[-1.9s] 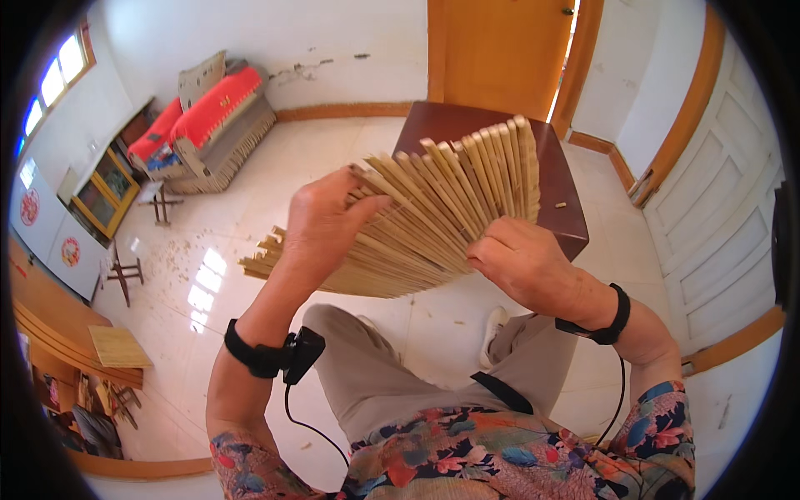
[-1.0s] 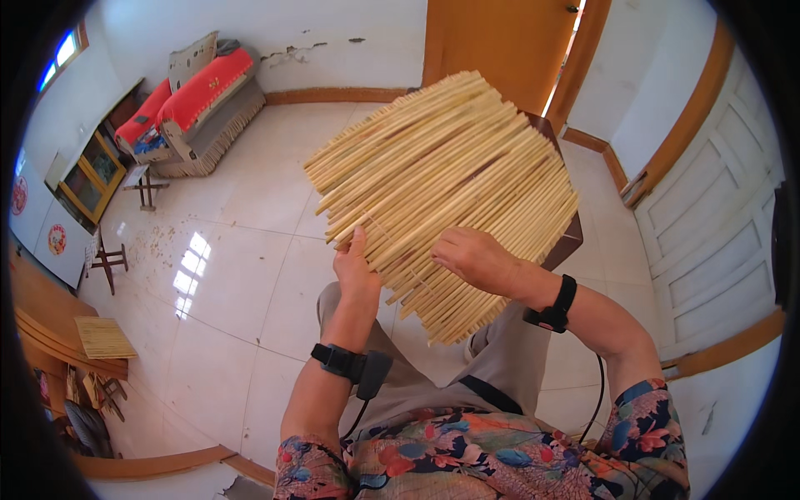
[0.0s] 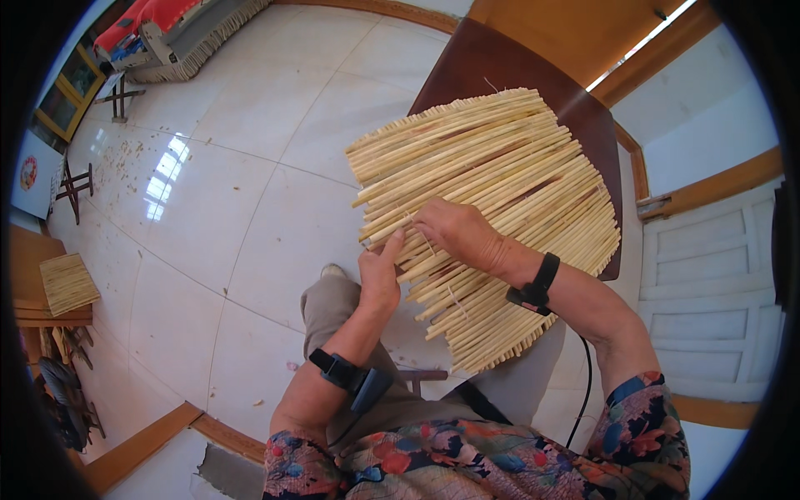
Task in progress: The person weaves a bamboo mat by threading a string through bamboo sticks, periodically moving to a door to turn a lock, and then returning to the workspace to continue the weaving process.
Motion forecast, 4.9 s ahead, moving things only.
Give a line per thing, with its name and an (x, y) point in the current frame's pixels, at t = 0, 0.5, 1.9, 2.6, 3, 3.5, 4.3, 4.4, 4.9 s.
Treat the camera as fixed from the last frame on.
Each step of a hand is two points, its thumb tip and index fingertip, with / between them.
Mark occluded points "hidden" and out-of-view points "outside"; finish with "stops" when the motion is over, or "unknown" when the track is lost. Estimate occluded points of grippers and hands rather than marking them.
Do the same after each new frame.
bamboo stick mat: (485, 215) (486, 216) (492, 216) (496, 210) (496, 211) (478, 216) (509, 201) (501, 179) (501, 179)
thin binding string: (416, 229) (408, 225) (482, 194) (417, 225) (453, 215) (410, 179) hidden hidden hidden
left hand: (398, 232)/(398, 225) (394, 230)/(398, 223) (407, 220)/(412, 210) (404, 222)/(406, 212) (401, 211)/(404, 205) (378, 224)/(386, 226) (338, 205)/(328, 226) (327, 203)/(315, 226) (300, 270)/(297, 265)
right hand: (423, 228)/(423, 222) (416, 229)/(421, 227) (503, 177)/(502, 168) (429, 233)/(438, 238) (438, 216)/(435, 218) (386, 231)/(391, 247) (537, 345)/(536, 332) (562, 397)/(559, 386) (632, 397)/(627, 389)

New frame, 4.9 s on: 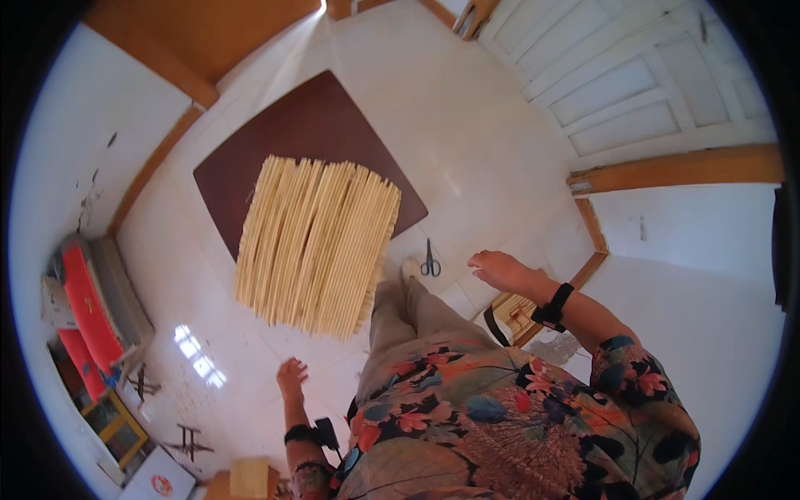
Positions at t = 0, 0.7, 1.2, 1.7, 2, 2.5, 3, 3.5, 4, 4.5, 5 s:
orange wooden door with round knob: (212, 31) (212, 31) (212, 31) (212, 31) (212, 31) (212, 31) (212, 31) hidden outside outside outside
left hand: (293, 363)/(292, 359) (300, 301)/(297, 298) (370, 258)/(362, 258) (365, 194)/(364, 196) (295, 40)/(298, 48) outside outside outside outside stops
right hand: (475, 275)/(473, 268) (543, 256)/(539, 257) (557, 212)/(545, 219) (545, 127)/(540, 128) (505, 63)/(503, 67) (483, 3)/(481, 6) outside outside outside outside outside

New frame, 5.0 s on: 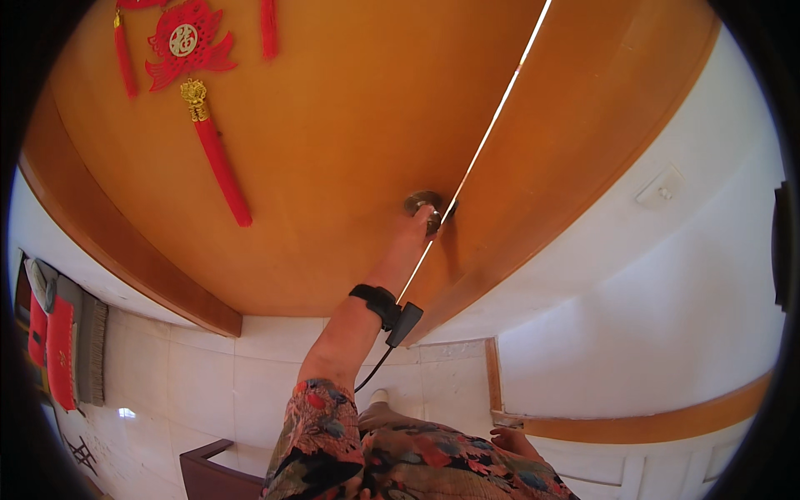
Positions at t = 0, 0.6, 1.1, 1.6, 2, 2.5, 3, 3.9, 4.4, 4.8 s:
orange wooden door with round knob: (288, 156) (304, 158) (308, 145) (291, 124) (288, 120) (292, 129) (278, 155) stops
left hand: (431, 207)/(430, 209) (431, 213)/(433, 216) (437, 207)/(438, 217) (423, 204)/(421, 210) (418, 208)/(421, 212) (411, 197)/(421, 210) (372, 368)/(372, 372) outside outside outside
right hand: (492, 440)/(490, 435) (487, 442)/(486, 436) (487, 422)/(487, 419) (476, 448)/(475, 443) (481, 442)/(480, 439) (486, 426)/(485, 422) (475, 413)/(473, 406) (418, 473)/(412, 466) (391, 493)/(383, 488) outside

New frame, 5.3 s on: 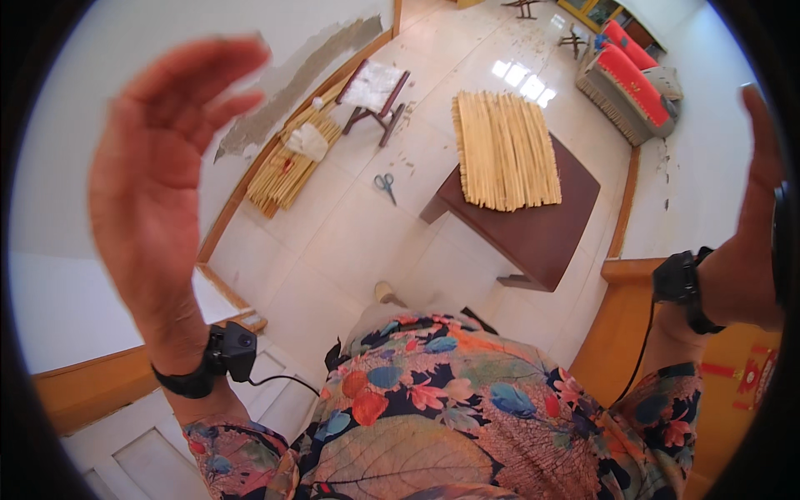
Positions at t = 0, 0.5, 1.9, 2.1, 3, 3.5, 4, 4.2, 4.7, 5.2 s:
left hand: (102, 122)/(217, 33) (111, 127)/(213, 63) outside outside outside (540, 36)/(537, 59) (446, 86)/(443, 86) (461, 90)/(456, 92) (465, 94)/(458, 101) (463, 110)/(462, 121)

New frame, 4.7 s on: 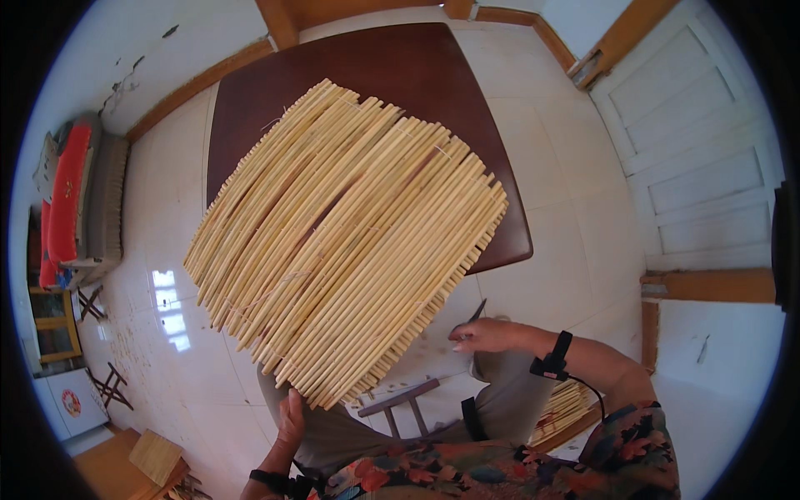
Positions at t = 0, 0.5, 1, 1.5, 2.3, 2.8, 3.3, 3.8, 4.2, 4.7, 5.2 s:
bamboo stick mat: (344, 237) (326, 244) (321, 236) (327, 235) (319, 247) (321, 241) (318, 250) (314, 242) (320, 246) (315, 241) (315, 255)
left hand: (290, 390)/(304, 383) (324, 371)/(334, 354) (332, 360)/(336, 344) (328, 370)/(334, 354) (286, 389)/(288, 375) (278, 381)/(277, 372) (281, 383)/(278, 370) (281, 379)/(278, 367) (295, 391)/(267, 375) (364, 339)/(355, 308) (334, 369)/(324, 338)
right hand: (455, 349)/(450, 341) (438, 350)/(432, 338) (422, 382)/(419, 366) (415, 322)/(412, 316) (396, 317)/(383, 311) (418, 397)/(406, 388) (460, 440)/(449, 425) (438, 424)/(428, 411) (397, 329)/(388, 318) (401, 317)/(388, 317) (400, 343)/(391, 330)

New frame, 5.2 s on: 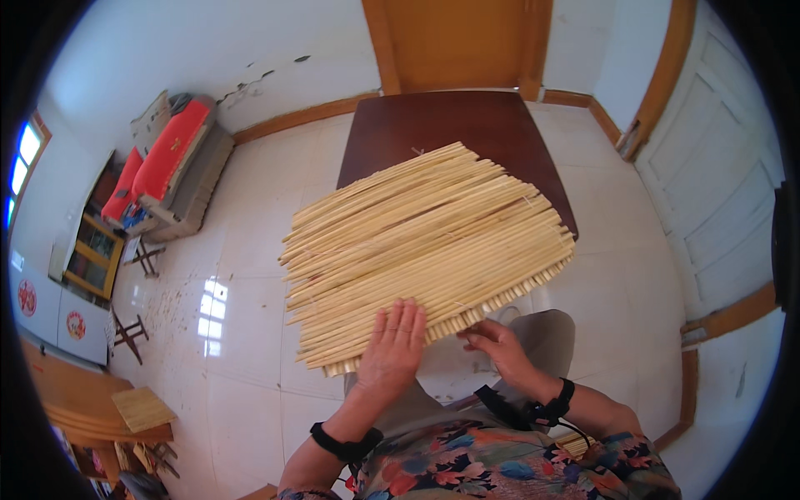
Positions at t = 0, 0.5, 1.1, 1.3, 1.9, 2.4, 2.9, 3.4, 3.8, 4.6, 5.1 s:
bamboo stick mat: (422, 254) (460, 250) (530, 283) (505, 284) (496, 256) (533, 271) (479, 233) (427, 189) (405, 186) (384, 175) (420, 159)
thin binding string: hidden hidden (463, 344) (476, 342) (257, 283) stops
left hand: (413, 342)/(417, 310) (370, 354)/(380, 314) (398, 378)/(393, 341) (401, 364)/(397, 334) (376, 370)/(373, 339) (371, 383)/(373, 353) (325, 336)/(328, 310) (278, 301)/(287, 274) (273, 293)/(283, 269) (277, 294)/(274, 256) (308, 308)/(288, 268)
right hand: (470, 337)/(464, 328) (460, 325)/(461, 289) (468, 372)/(465, 353) (488, 334)/(476, 338) (518, 330)/(508, 324) (572, 303)/(569, 292) (597, 258)/(579, 260) (532, 295)/(516, 291) (530, 311)/(516, 301) (532, 277)/(510, 255) (519, 274)/(508, 235)

